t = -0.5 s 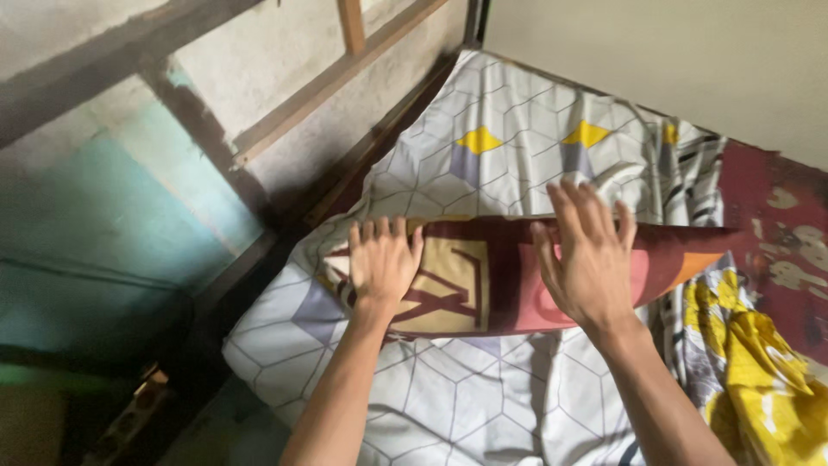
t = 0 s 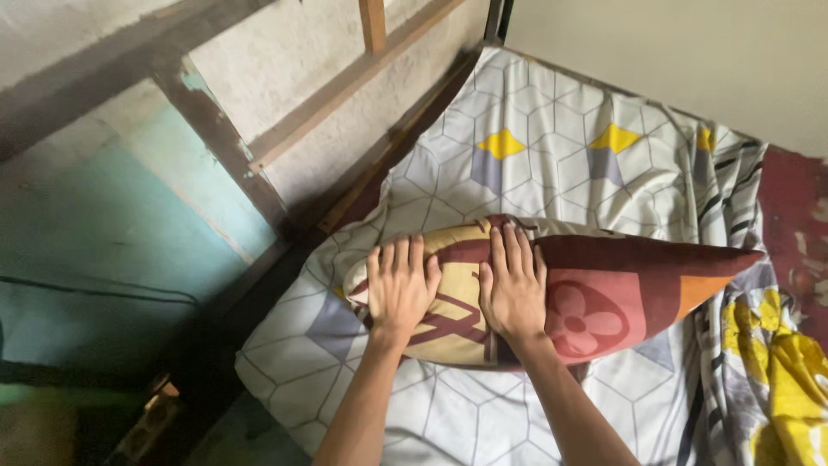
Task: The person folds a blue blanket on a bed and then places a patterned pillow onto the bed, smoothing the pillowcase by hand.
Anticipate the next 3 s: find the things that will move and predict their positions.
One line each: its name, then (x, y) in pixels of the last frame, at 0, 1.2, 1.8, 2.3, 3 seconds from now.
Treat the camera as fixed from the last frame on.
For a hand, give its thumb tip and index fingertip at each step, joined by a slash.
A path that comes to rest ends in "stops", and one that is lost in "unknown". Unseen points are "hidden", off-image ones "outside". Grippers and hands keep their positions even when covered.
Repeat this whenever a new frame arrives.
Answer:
maroon patterned pillow: (537, 295) (509, 319) (534, 372) (535, 380) (527, 372)
left hand: (434, 258)/(416, 237) (484, 255)/(470, 213) (501, 307)/(471, 282) (497, 333)/(471, 296) (495, 346)/(471, 309)
right hand: (485, 267)/(498, 229) (564, 272)/(579, 250) (614, 335)/(617, 309) (566, 328)/(581, 297) (520, 348)/(536, 311)

